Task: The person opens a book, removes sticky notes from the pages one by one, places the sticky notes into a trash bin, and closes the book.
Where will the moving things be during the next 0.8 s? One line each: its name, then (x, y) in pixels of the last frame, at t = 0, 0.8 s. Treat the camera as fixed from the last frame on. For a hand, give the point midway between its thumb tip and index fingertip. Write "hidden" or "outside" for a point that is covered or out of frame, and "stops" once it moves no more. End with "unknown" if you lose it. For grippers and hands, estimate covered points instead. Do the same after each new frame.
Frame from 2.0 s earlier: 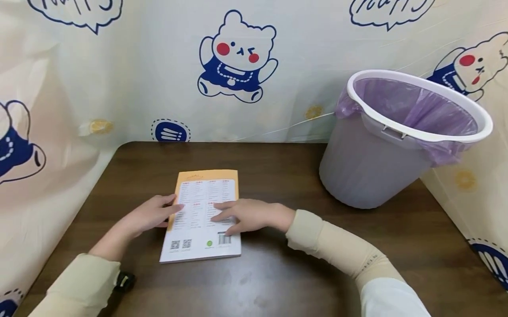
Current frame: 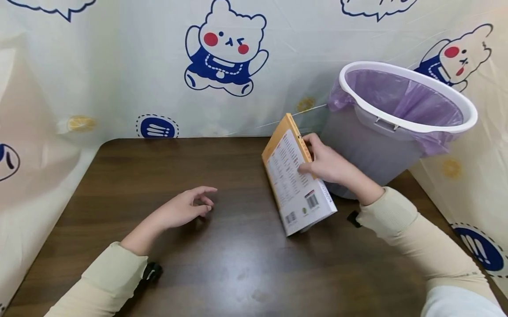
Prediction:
paperback book with orange and white cover: (297, 176) (263, 203)
right hand: (290, 158) (220, 196)

